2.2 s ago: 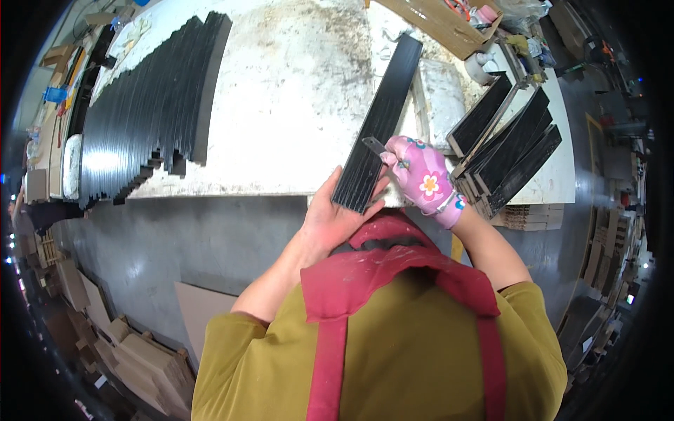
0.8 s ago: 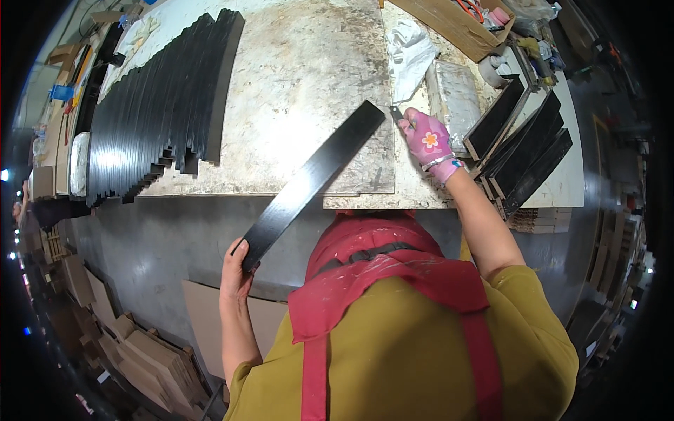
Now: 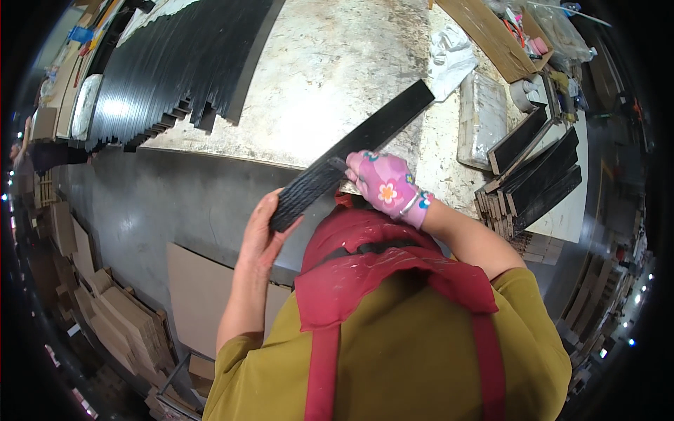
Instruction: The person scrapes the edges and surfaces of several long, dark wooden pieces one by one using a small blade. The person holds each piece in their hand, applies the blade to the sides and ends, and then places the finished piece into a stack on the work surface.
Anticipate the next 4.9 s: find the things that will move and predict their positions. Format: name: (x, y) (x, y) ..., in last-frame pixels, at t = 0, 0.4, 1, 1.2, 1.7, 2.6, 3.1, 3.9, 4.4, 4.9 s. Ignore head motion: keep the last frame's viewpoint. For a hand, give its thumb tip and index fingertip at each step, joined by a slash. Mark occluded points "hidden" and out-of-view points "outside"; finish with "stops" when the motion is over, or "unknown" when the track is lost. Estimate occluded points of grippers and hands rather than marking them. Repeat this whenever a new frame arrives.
small metal blade: (339, 165) (368, 154) (411, 138) (405, 144) (437, 156) (419, 127) (445, 147) (466, 209) (555, 228) (575, 210)
long black wooden slat: (353, 147) (365, 144) (384, 144) (384, 143) (365, 116) (365, 62) (362, 72) (258, 41) (265, 52) (265, 52)
left hand: (271, 195)/(283, 190) (278, 187)/(312, 179) (327, 195)/(325, 177) (315, 191)/(313, 178) (346, 159)/(354, 161) (380, 78)/(402, 79) (382, 102)/(396, 101) (272, 80)/(267, 59) (501, 201)/(500, 171) (496, 173)/(489, 151)
right hand: (361, 161)/(367, 161) (362, 179)/(359, 176) (412, 145)/(415, 149) (407, 154)/(410, 157) (436, 165)/(436, 170) (422, 168)/(421, 154) (444, 167)/(449, 160) (470, 226)/(470, 221) (558, 226)/(557, 228) (580, 210)/(575, 210)

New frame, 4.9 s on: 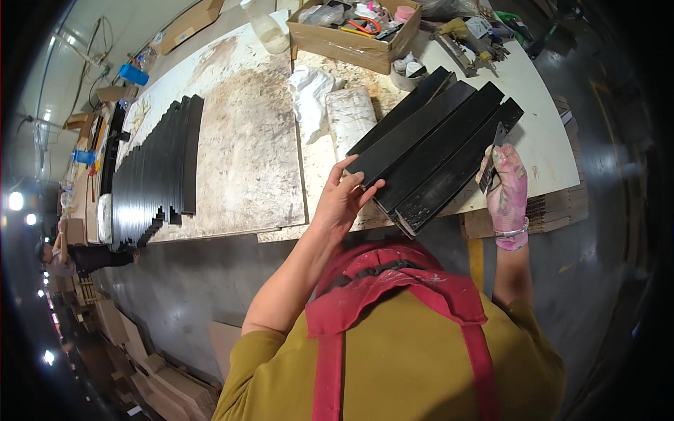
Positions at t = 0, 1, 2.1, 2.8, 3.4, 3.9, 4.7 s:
small metal blade: (494, 154) (304, 104) (284, 144) hidden hidden hidden (296, 119)
long black wooden slat: (411, 132) (247, 204) (229, 208) (240, 206) (229, 210) (231, 208) (235, 208)
left hand: (358, 176)/(354, 158) (230, 268)/(233, 257) (239, 255)/(227, 240) (250, 257)/(231, 243) (250, 258)/(233, 247) (253, 254)/(237, 243) (248, 272)/(230, 261)
right hand: (499, 149)/(495, 154) (300, 113)/(307, 114) (280, 147)/(291, 149) (269, 180)/(277, 182) (249, 220)/(254, 220) (249, 247)/(249, 244) (296, 129)/(302, 126)

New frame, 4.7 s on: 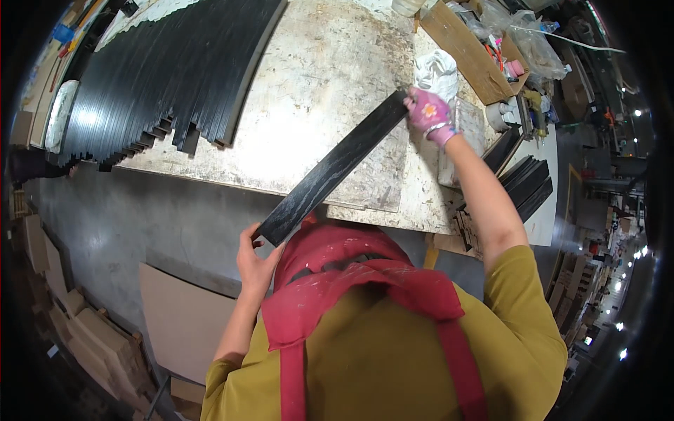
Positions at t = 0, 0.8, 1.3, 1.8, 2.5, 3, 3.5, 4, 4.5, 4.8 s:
small metal blade: (408, 94) hidden hidden hidden (384, 96) (269, 87) (256, 65) (519, 180) (521, 228) (524, 228)
long black wooden slat: (335, 166) (338, 163) (332, 167) (342, 163) (292, 95) (264, 66) (269, 58) (257, 70) stops
left hand: (282, 243)/(257, 223) (295, 237)/(270, 215) (291, 239)/(263, 211) (296, 231)/(276, 206) (270, 173)/(279, 175) (244, 147)/(237, 141) (256, 156)/(252, 139) (425, 211)/(431, 200) (469, 225)/(487, 191) (491, 217)/(483, 201)
right hand: (403, 103)/(407, 103) (303, 219)/(303, 215) (388, 116)/(389, 116) (372, 126)/(376, 130) (387, 101)/(395, 104) (270, 81)/(273, 88) (249, 85)/(251, 83) (521, 198)/(509, 184) (530, 223)/(529, 222) (530, 221)/(529, 219)

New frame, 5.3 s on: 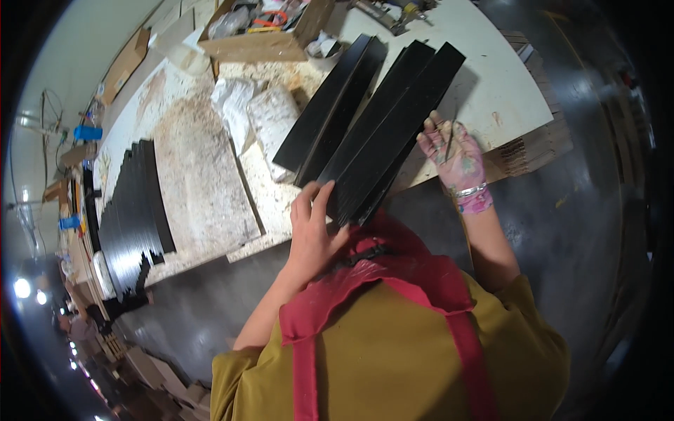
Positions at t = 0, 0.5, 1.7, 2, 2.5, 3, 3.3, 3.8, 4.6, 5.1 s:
small metal blade: (450, 139) hidden (461, 61) (379, 89) (207, 260) (224, 127) (208, 229) hidden hidden (190, 242)
long black wooden slat: (395, 132) (369, 145) (402, 117) (267, 131) (187, 234) (183, 241) (184, 244) (175, 250) (178, 240) (178, 234)
left hand: (343, 224)/(330, 184) (346, 217)/(318, 193) (365, 198)/(342, 143) (251, 190)/(289, 175) (212, 260)/(234, 253) (201, 274)/(222, 265) (198, 277)/(220, 266) (192, 274)/(210, 262) (200, 267)/(212, 251) (202, 261)/(214, 247)
right hand: (459, 126)/(451, 123) (383, 136)/(385, 139) (461, 65)/(466, 75) (378, 100)/(387, 110) (221, 258)/(219, 253) (227, 128)/(234, 124) (216, 211)/(216, 212) (212, 240)/(213, 240) (208, 269)/(211, 266) (194, 247)/(204, 242)

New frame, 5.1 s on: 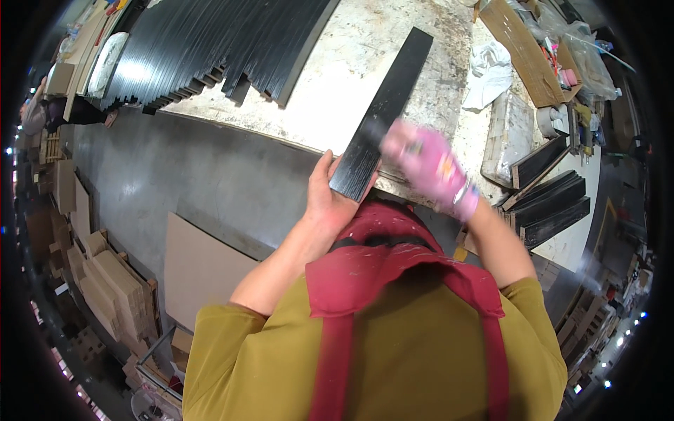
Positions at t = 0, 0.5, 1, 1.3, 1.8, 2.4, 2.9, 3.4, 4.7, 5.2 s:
small metal blade: (378, 131) (394, 108) (377, 129) (376, 134) (388, 130) hidden hidden (455, 41) (555, 241) (576, 242)
long black wooden slat: (384, 111) (388, 113) (389, 109) (386, 113) (388, 114) (389, 118) (368, 131) (389, 132) (319, 41) (319, 41)
left hand: (329, 151)/(358, 148) (335, 157)/(362, 154) (333, 159)/(360, 155) (327, 156)/(357, 154) (340, 159)/(366, 159) (340, 171)/(366, 172) (319, 186)/(347, 189) (348, 183)/(352, 172) (515, 178)/(507, 153) (524, 160)/(513, 155)
right hand: (388, 144)/(395, 149) (402, 120)/(406, 125) (376, 152)/(380, 153) (383, 151)/(388, 151) (399, 140)/(405, 139) (405, 115)/(405, 119) (389, 85)/(393, 82) (457, 51)/(465, 58) (563, 237)/(562, 237) (578, 240)/(575, 240)

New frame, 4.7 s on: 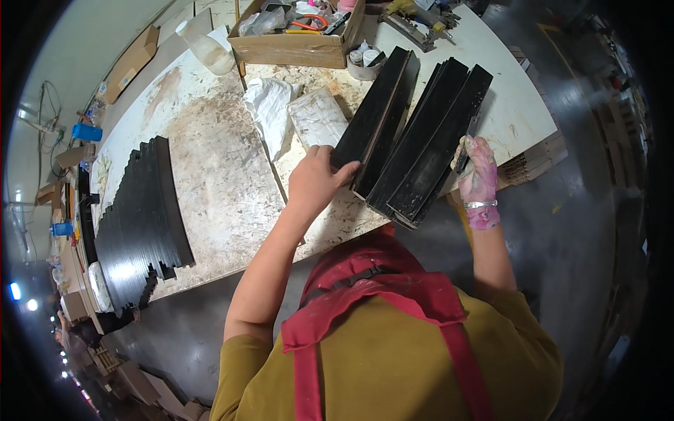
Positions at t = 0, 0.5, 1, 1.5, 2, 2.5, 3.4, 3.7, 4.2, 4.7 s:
small metal blade: (464, 155) (479, 131) (253, 205) (238, 154) (229, 123) (211, 215) (240, 158) (241, 150) (245, 137) (248, 125)
long black wooden slat: (370, 108) (364, 104) (238, 203) (242, 225) (242, 221) (250, 215) (249, 220) (249, 217) (248, 230) (250, 231)
left hand: (350, 164)/(327, 154) (323, 153)/(317, 158) (238, 281)/(240, 266) (236, 295)/(239, 282) (219, 293)/(238, 278) (236, 286)/(249, 276) (251, 291)/(216, 284) (254, 290)/(211, 285) (254, 307)/(228, 297) (256, 312)/(232, 301)
right hand: (469, 140)/(469, 141) (479, 128)/(476, 131) (264, 207)/(275, 207) (238, 165)/(245, 165) (236, 130)/(241, 126) (217, 223)/(226, 219) (244, 169)/(250, 168) (246, 271)/(245, 268) (249, 215)/(252, 214) (249, 139)/(253, 139)

